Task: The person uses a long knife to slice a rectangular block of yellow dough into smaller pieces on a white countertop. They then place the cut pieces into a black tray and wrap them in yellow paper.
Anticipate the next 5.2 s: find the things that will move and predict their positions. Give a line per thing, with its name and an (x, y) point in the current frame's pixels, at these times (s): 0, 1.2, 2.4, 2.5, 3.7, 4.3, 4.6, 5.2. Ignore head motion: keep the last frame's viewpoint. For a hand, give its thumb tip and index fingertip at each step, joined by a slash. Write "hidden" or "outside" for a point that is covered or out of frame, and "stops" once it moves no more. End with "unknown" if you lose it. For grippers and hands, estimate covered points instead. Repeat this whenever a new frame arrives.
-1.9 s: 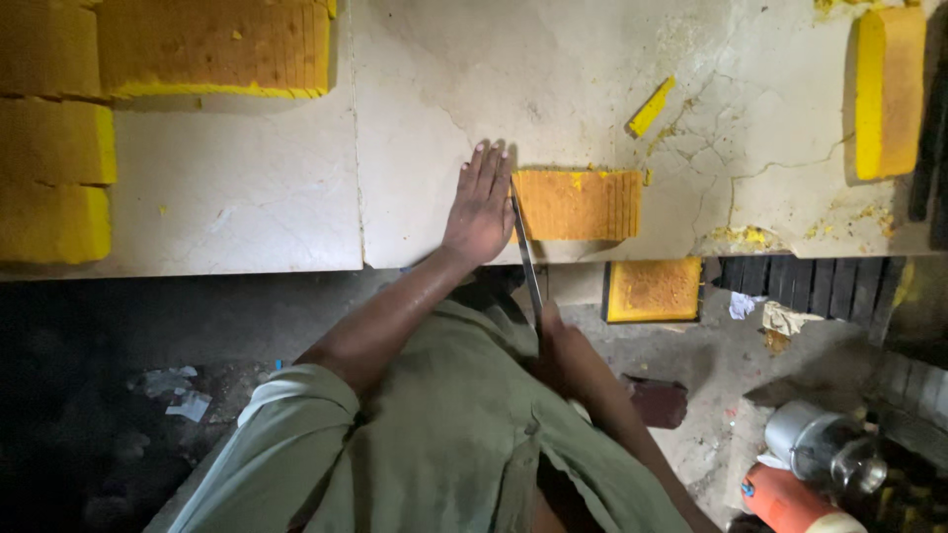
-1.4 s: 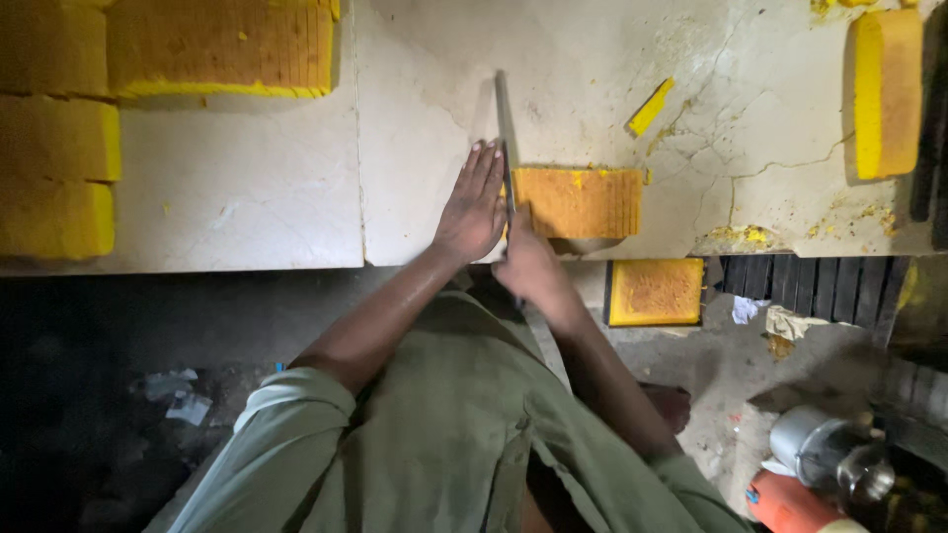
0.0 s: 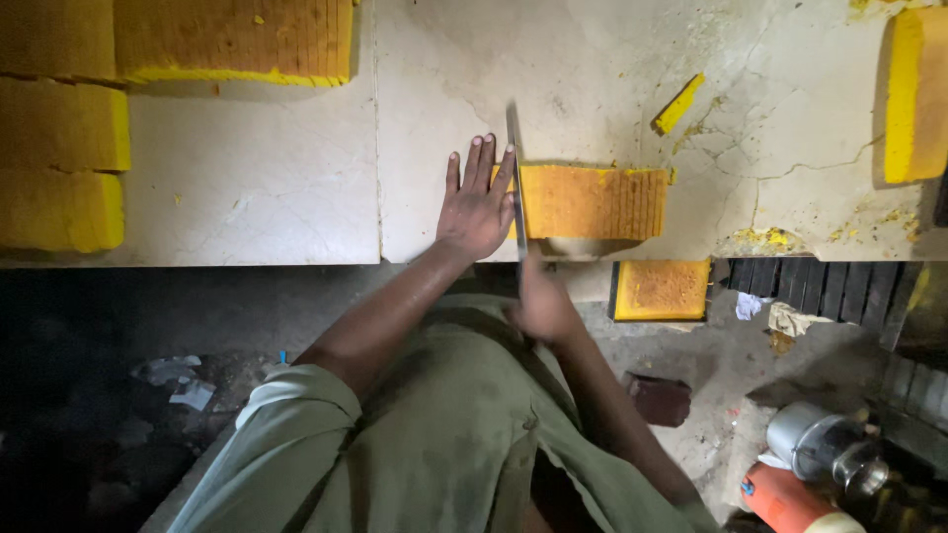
long knife: (518, 190) (511, 166) (504, 195) (564, 176) (620, 162) (235, 118) (391, 93) (713, 79)
yellow rectangular loaf: (575, 201) (575, 201) (580, 210) (591, 207) (544, 248) (184, 152) (207, 154) (194, 133)
thin yellow end slice: hidden hidden (486, 205) (490, 194) (702, 4) stops
left hand: (508, 197)/(506, 145) (502, 196)/(491, 146) (491, 199)/(480, 153) (495, 198)/(483, 167) (483, 297)/(463, 248) (175, 178)/(97, 139) (192, 171)/(104, 132) (233, 220)/(165, 218)
right hand: (501, 303)/(533, 243) (502, 261)/(526, 227) (489, 279)/(507, 252) (533, 276)/(554, 248) (624, 262)/(632, 250) (312, 201)/(298, 162) (399, 182)/(405, 166) (716, 163)/(720, 154)

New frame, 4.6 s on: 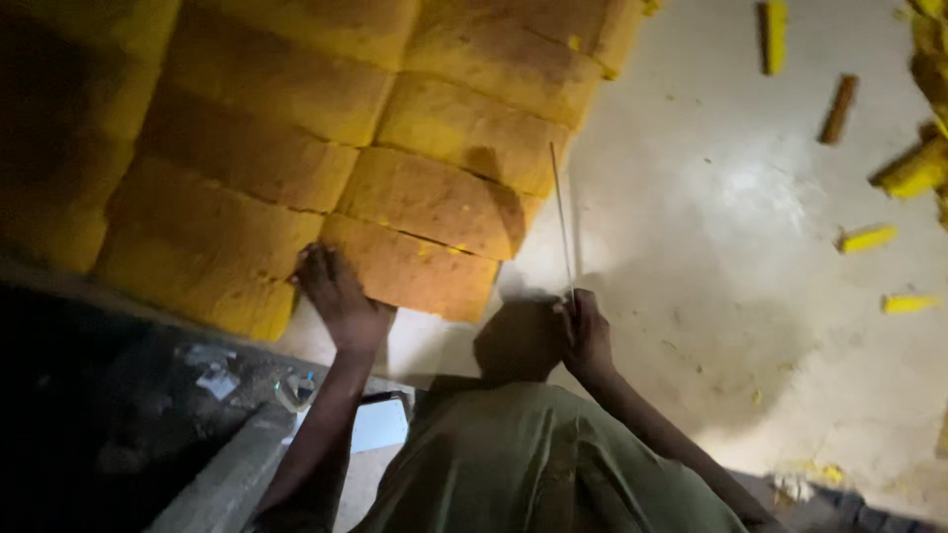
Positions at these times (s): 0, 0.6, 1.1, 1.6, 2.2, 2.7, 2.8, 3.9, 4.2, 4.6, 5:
long knife: (563, 234) (834, 252) (789, 420) (883, 468) (902, 456) (824, 396) (794, 411) (702, 378) (699, 329) (703, 395) (696, 299)
yellow rectangular loaf: (410, 271) (445, 251) stops
yellow rectangular loaf: outside outside outside outside outside (699, 354) (697, 354) (668, 348) (661, 340) (631, 332) (638, 321)
brown-crusted end slice: hidden hidden hidden hidden hidden hidden hidden (795, 373) (805, 362) (826, 321) (874, 229)
left hand: (384, 279)/(331, 244) (426, 332)/(367, 323) (762, 430)/(779, 394) outside (907, 363)/outside (657, 369)/(678, 313) (661, 372)/(689, 315) (719, 354)/(721, 312) (715, 350)/(724, 310) (717, 374)/(720, 347) (702, 336)/(701, 298)
right hand: (559, 308)/(564, 294) (834, 322)/(837, 314) (805, 490)/(810, 486) (881, 525)/outside (873, 501)/(879, 514) (802, 457)/(825, 441) (782, 457)/(797, 439) (704, 471)/(711, 434) (675, 416)/(691, 398) (679, 464)/(694, 449) (686, 392)/(701, 360)

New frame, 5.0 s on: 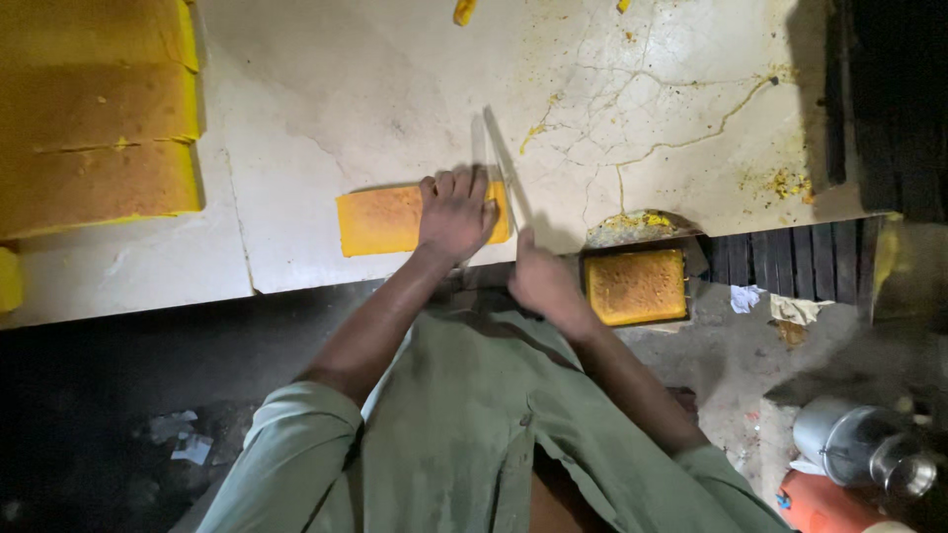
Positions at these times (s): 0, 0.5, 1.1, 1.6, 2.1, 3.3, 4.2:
long knife: (505, 178) (559, 239) (484, 157) (499, 243) (470, 258) (497, 189) (519, 271)
yellow rectangular loaf: (422, 216) (440, 195) (448, 180) (457, 171) (393, 177) (424, 244) (437, 240)
left hand: (494, 210)/(481, 173) (491, 198)/(485, 138) (458, 217)/(445, 171) (466, 214)/(456, 165) (421, 188)/(413, 170) (499, 237)/(490, 197) (501, 232)/(488, 192)
right hand: (525, 273)/(535, 237) (547, 316)/(558, 302) (495, 235)/(509, 202) (504, 317)/(515, 299) (506, 325)/(513, 316) (510, 279)/(519, 255) (529, 353)/(539, 314)

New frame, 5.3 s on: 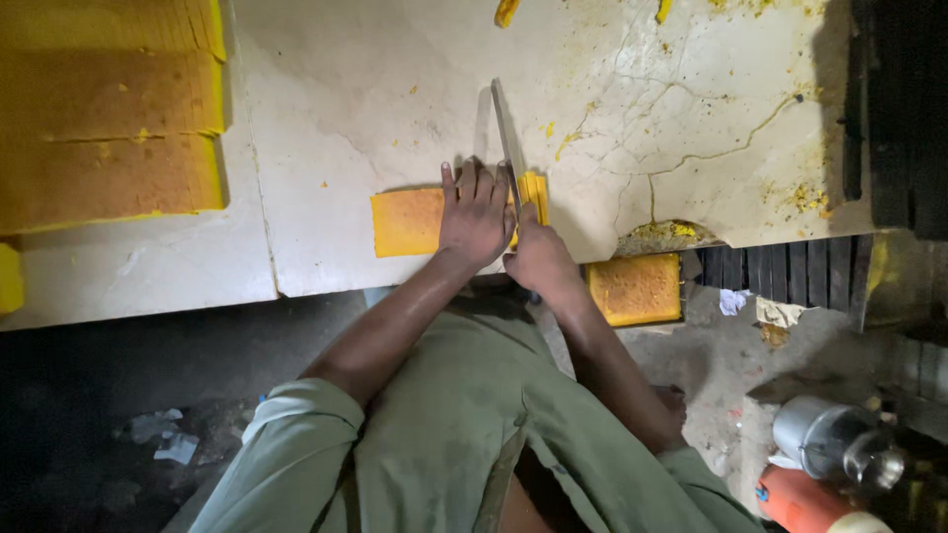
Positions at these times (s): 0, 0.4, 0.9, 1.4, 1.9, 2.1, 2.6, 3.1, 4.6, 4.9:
long knife: (507, 152) (513, 207) (524, 239) (511, 198) (494, 153) (517, 239) (503, 167) (501, 158) (509, 229) (499, 193)
yellow rectangular loaf: (459, 216) (459, 208) (464, 206) (468, 203) (467, 213) (469, 205) (476, 204) (481, 207) (490, 201) (495, 209)
left hand: (512, 209)/(499, 167) (510, 208)/(498, 162) (510, 204)/(495, 160) (505, 204)/(492, 156) (500, 205)/(487, 156) (500, 201)/(485, 156) (500, 200)/(486, 154) (498, 199)/(484, 152) (493, 201)/(478, 155) (493, 201)/(476, 157)
right hand: (517, 261)/(534, 222) (519, 292)/(527, 261) (524, 337)/(537, 298) (513, 299)/(527, 259) (501, 264)/(525, 216) (518, 351)/(536, 299) (504, 280)/(525, 238) (501, 262)/(525, 214) (507, 335)/(531, 275) (512, 288)/(528, 242)

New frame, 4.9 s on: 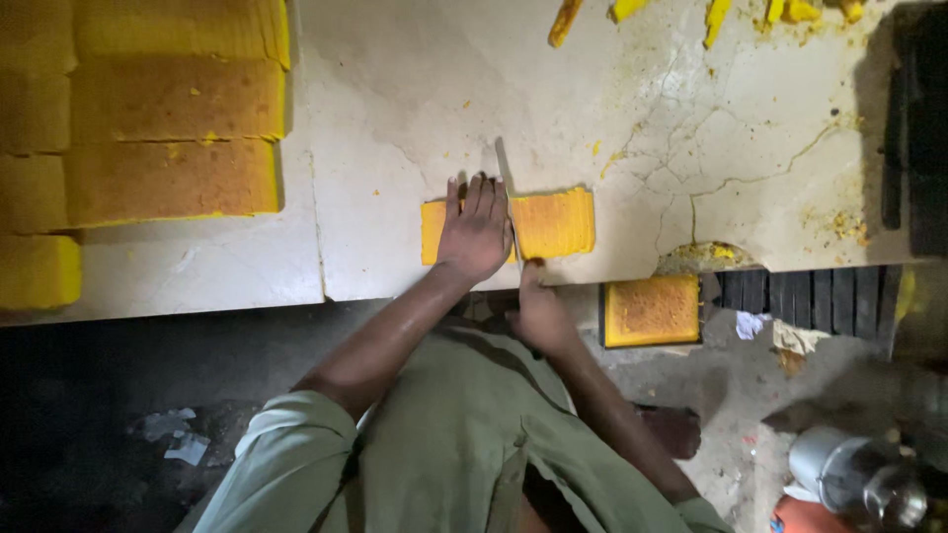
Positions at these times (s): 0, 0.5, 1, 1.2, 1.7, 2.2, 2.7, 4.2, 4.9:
long knife: (511, 212) (516, 254) (513, 242) (508, 234) (511, 255) (493, 175) (494, 202) (474, 161) (473, 174)
left hand: (507, 219)/(494, 176) (506, 217)/(493, 174) (501, 218)/(490, 176) (502, 218)/(489, 177) (497, 220)/(486, 177) (492, 226)/(484, 184) (488, 224)/(478, 182) (478, 219)/(468, 174) (468, 216)/(459, 173)
right hand: (516, 305)/(535, 262) (513, 348)/(528, 300) (516, 336)/(530, 290) (514, 324)/(526, 279) (504, 334)/(524, 282) (489, 278)/(504, 230) (497, 306)/(518, 257) (483, 273)/(498, 222) (482, 292)/(498, 237)

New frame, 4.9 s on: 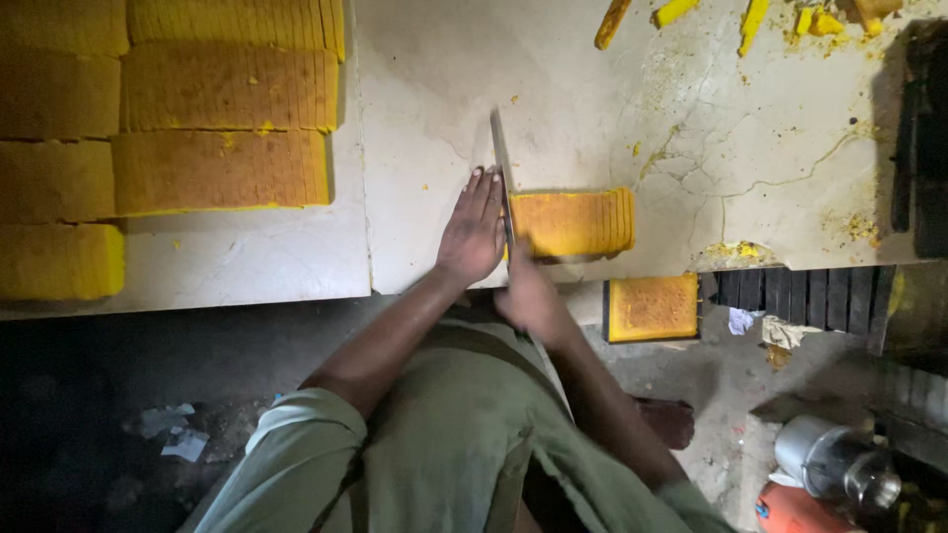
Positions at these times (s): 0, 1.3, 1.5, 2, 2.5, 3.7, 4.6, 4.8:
long knife: (504, 181) (501, 177) (511, 275) (496, 181) (493, 192) (494, 189) (632, 265) (650, 244)
yellow rectangular loaf: (548, 224) (554, 225) (549, 224) (554, 225) (557, 226) (673, 356) stops
thin yellow end slice: hidden hidden hidden hidden (489, 226) (475, 229) (604, 150) (700, 151)
left hand: (498, 222)/(492, 179) (495, 222)/(490, 177) (493, 224)/(488, 178) (488, 222)/(483, 178) (486, 220)/(476, 175) (467, 215)/(457, 179) (537, 193)/(524, 139) (559, 272)/(561, 226)
right hand: (508, 296)/(525, 243) (492, 299)/(515, 252) (500, 374)/(518, 331) (490, 298)/(518, 240) (485, 291)/(509, 250) (488, 286)/(505, 260) (642, 343)/(649, 323) (642, 332)/(649, 310)

